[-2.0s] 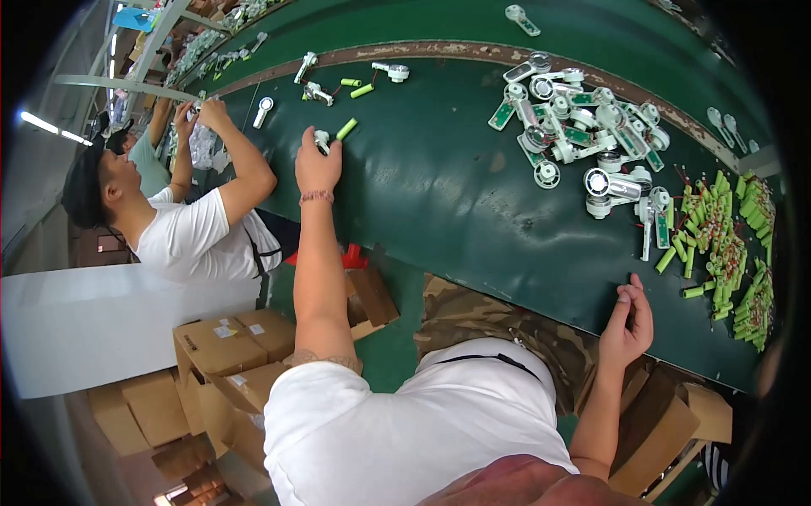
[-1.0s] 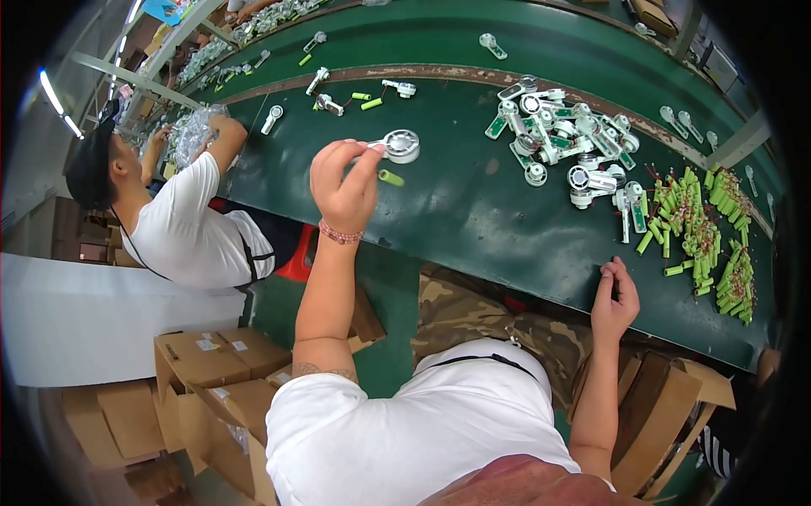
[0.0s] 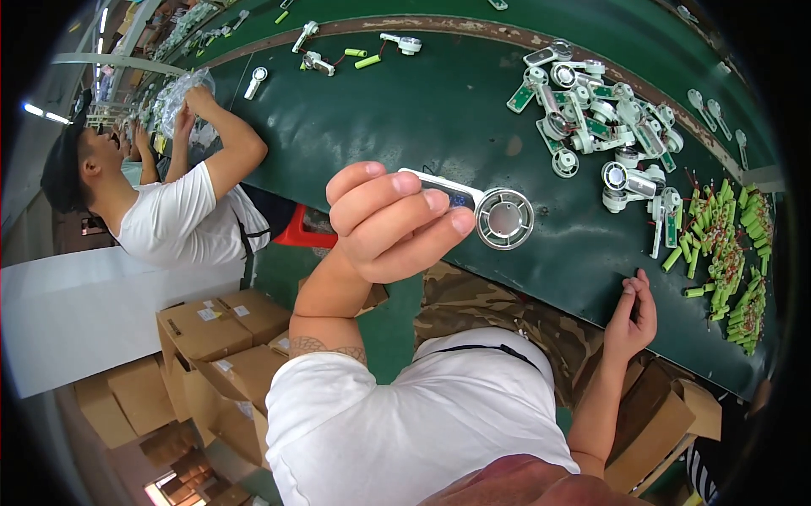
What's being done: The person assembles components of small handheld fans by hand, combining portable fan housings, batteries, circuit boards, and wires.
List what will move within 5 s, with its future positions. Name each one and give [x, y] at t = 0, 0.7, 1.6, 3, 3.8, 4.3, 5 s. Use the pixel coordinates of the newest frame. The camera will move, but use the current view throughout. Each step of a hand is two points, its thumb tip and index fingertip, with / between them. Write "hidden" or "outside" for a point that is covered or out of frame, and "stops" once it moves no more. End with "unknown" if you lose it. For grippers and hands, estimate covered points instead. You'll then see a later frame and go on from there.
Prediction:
white fan housing with wired green battery: [479, 210] [393, 125] [297, 83] stops
white fan housing with circuit board: [498, 4] [498, 4] outside [644, 54] [586, 123] [586, 134] [588, 140]
left hand: [457, 207]/[473, 221] [381, 125]/[396, 120] outside [627, 64]/[612, 44] [577, 135]/[569, 113] [591, 150]/[582, 128] [590, 155]/[583, 133]
right hand: [632, 289]/[633, 280] [625, 291]/[627, 286] [685, 283]/[690, 272] [697, 123]/[701, 112] [692, 213]/[695, 197] [699, 261]/[697, 243] [683, 232]/[690, 222]

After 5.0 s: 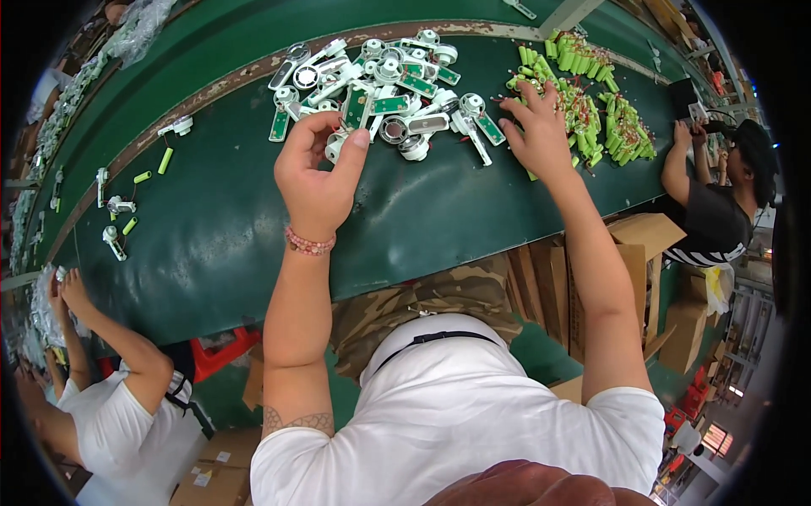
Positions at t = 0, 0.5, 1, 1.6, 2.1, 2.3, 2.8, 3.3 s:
white fan housing with circuit board: [351, 120] [348, 115] [374, 121] [366, 177] [398, 186] [394, 186] [361, 197] [372, 200]
green battery with wire: hidden [514, 88] [496, 167] [446, 209] [451, 209] [441, 210] [416, 261] hidden
left hand: [360, 131]/[343, 117] [358, 130]/[341, 115] [370, 145]/[363, 110] [336, 129]/[368, 138] [431, 182]/[421, 177] [426, 177]/[424, 178] [327, 117]/[374, 159] [346, 120]/[397, 160]
right hand: [509, 121]/[510, 108] [507, 101]/[509, 93] [538, 136]/[520, 127] [460, 183]/[456, 173] [436, 186]/[433, 180] [440, 184]/[436, 178] [395, 239]/[392, 238] [389, 245]/[389, 245]

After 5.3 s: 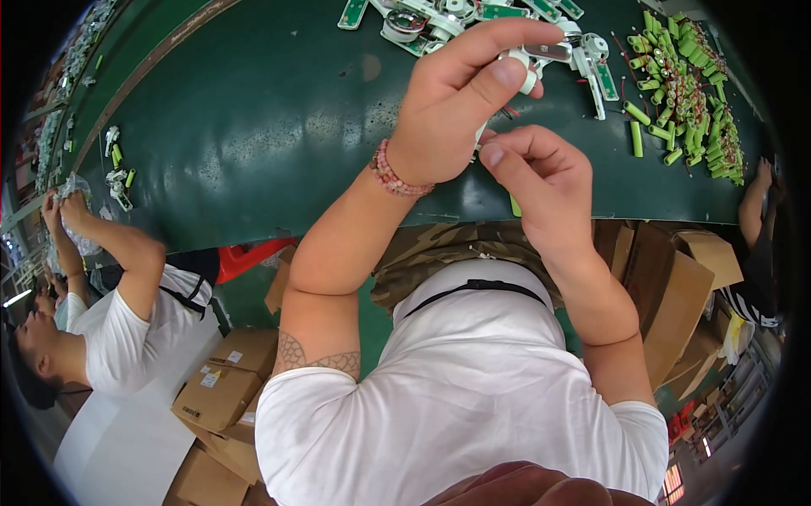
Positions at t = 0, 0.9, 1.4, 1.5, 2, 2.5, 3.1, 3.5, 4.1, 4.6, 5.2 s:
white fan housing with circuit board: [507, 91] [519, 93] [530, 93] [528, 101] [257, 88] [141, 122] stops
green battery with wire: [516, 205] [516, 207] [521, 211] [520, 216] [279, 53] hidden hidden hidden hidden hidden hidden
white fan housing with circuit board: hidden hidden [427, 50] [427, 50] [427, 50] [435, 53] [422, 18] [393, 13] [429, 66] [449, 80] [466, 78]
green battery with wire: hidden hidden hidden hidden hidden [628, 87] [593, 127] [590, 107] [496, 177] hidden hidden
left hand: [518, 62]/[552, 42] [523, 76]/[562, 57] [530, 90]/[563, 68] [531, 97]/[564, 77] [258, 35]/[251, 15] [457, 71]/[445, 38] [415, 24]/[407, 3] outside [451, 19]/[441, 8] [431, 21]/[481, 21] [478, 48]/[504, 45]
right hand: [489, 153]/[484, 146] [490, 160]/[485, 154] [495, 159]/[491, 155] [491, 162]/[487, 159] [615, 120]/[619, 104] [669, 109]/[669, 96] [653, 124]/[641, 106] [640, 124]/[625, 105] [502, 145]/[487, 135] [482, 149]/[475, 133] [465, 151]/[463, 141]

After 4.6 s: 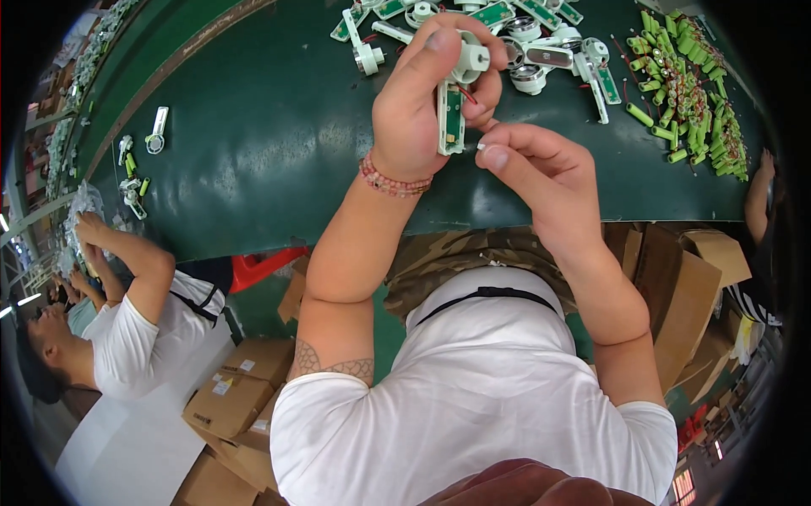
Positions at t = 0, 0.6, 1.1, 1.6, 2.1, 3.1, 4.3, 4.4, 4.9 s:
white fan housing with circuit board: [457, 91] [473, 88] [497, 85] [196, 48] [141, 95] stops
white fan housing with circuit board: hidden hidden hidden outside outside [367, 16] [450, 58] [468, 68] [530, 119]
green battery with wire: hidden hidden hidden hidden hidden hidden [605, 75] [615, 134] [582, 148]
left hand: [438, 34]/[485, 32] [483, 59]/[508, 56] [506, 78]/[525, 64] [211, 33]/[191, 35] outside outside [472, 47]/[459, 1] [498, 63]/[494, 20] [560, 131]/[565, 104]
right hand: [490, 157]/[483, 141] [475, 159]/[472, 149] [475, 164]/[474, 155] [608, 179]/[607, 166] [601, 186]/[599, 184] outside [665, 97]/[654, 82] [663, 110]/[650, 93] [626, 128]/[614, 109]

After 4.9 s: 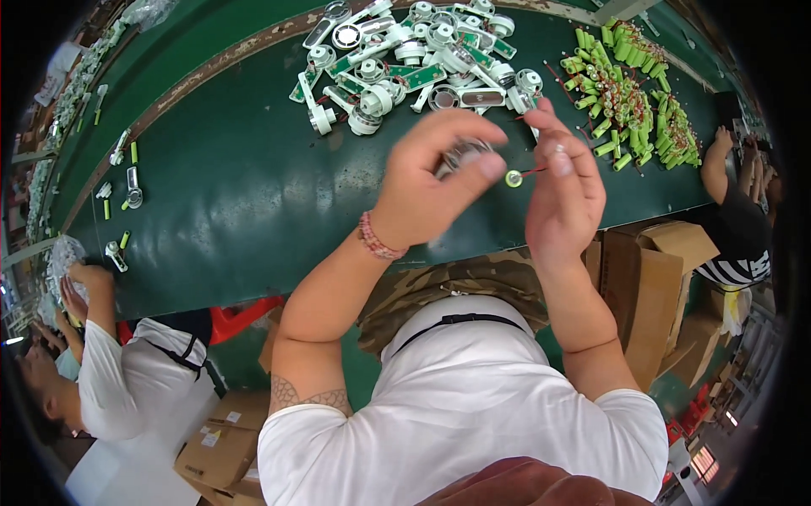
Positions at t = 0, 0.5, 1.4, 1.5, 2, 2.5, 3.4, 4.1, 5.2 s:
white fan housing with circuit board: [461, 162] [442, 139] [422, 145] [423, 152] [419, 153] [424, 159] [433, 173] [217, 128] [143, 142]
green battery with wire: [513, 178] [502, 217] [485, 231] [494, 236] [473, 234] [451, 232] [460, 250] hidden hidden
left hand: [491, 167]/[494, 142] [464, 139]/[471, 119] [399, 96]/[436, 80] [400, 94]/[440, 82] [391, 91]/[431, 98] [397, 87]/[438, 99] [415, 109]/[456, 115] [218, 97]/[209, 93] [291, 75]/[342, 63]
right hand: [553, 152]/[540, 137] [506, 170]/[493, 163] [512, 176]/[490, 183] [481, 189]/[464, 192] [439, 205]/[436, 195] [436, 207]/[433, 201] [435, 215]/[431, 213] [592, 123]/[602, 110] [577, 153]/[565, 131]

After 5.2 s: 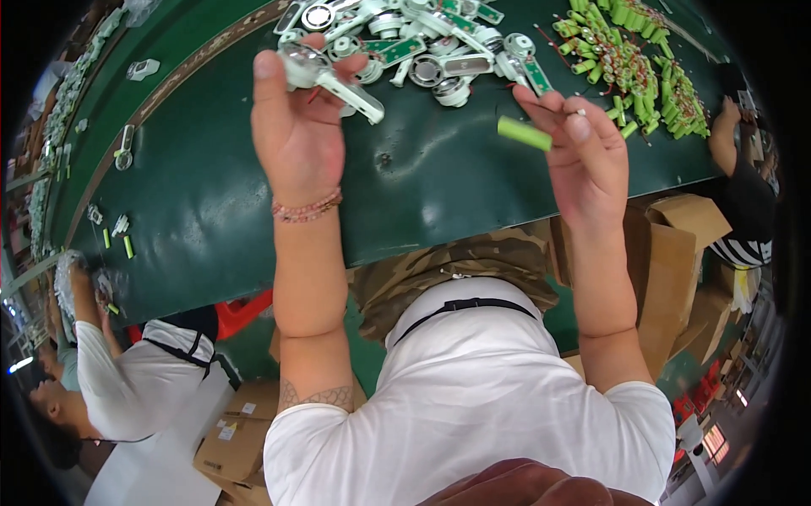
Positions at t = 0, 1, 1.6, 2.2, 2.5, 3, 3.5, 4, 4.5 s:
white fan housing with circuit board: [327, 78] [375, 120] [402, 133] [412, 135] [433, 128] [182, 140] [127, 165] stops
green battery with wire: [523, 133] [442, 185] [433, 200] [423, 216] [426, 219] [196, 139] [141, 131] stops
white fan housing with circuit board: [289, 97] [289, 97] [289, 97] [289, 97] [289, 97] [289, 97] [288, 77] [351, 108] [376, 122]
green battery with wire: hidden hidden hidden hidden hidden hidden [592, 91] [497, 144] [440, 189]
left hand: [256, 64]/[310, 44] [350, 61]/[408, 42] [406, 82]/[448, 61] [439, 100]/[462, 72] [453, 114]/[470, 86] [208, 99]/[180, 89] [358, 101]/[345, 77] [313, 57]/[318, 76] [338, 72]/[388, 54]
right hand: [578, 121]/[563, 97] [416, 178]/[410, 166] [410, 186]/[406, 182] [424, 191]/[420, 189] [422, 189]/[418, 188] [586, 97]/[584, 82] [639, 93]/[628, 79] [543, 121]/[523, 101] [433, 168]/[421, 150]

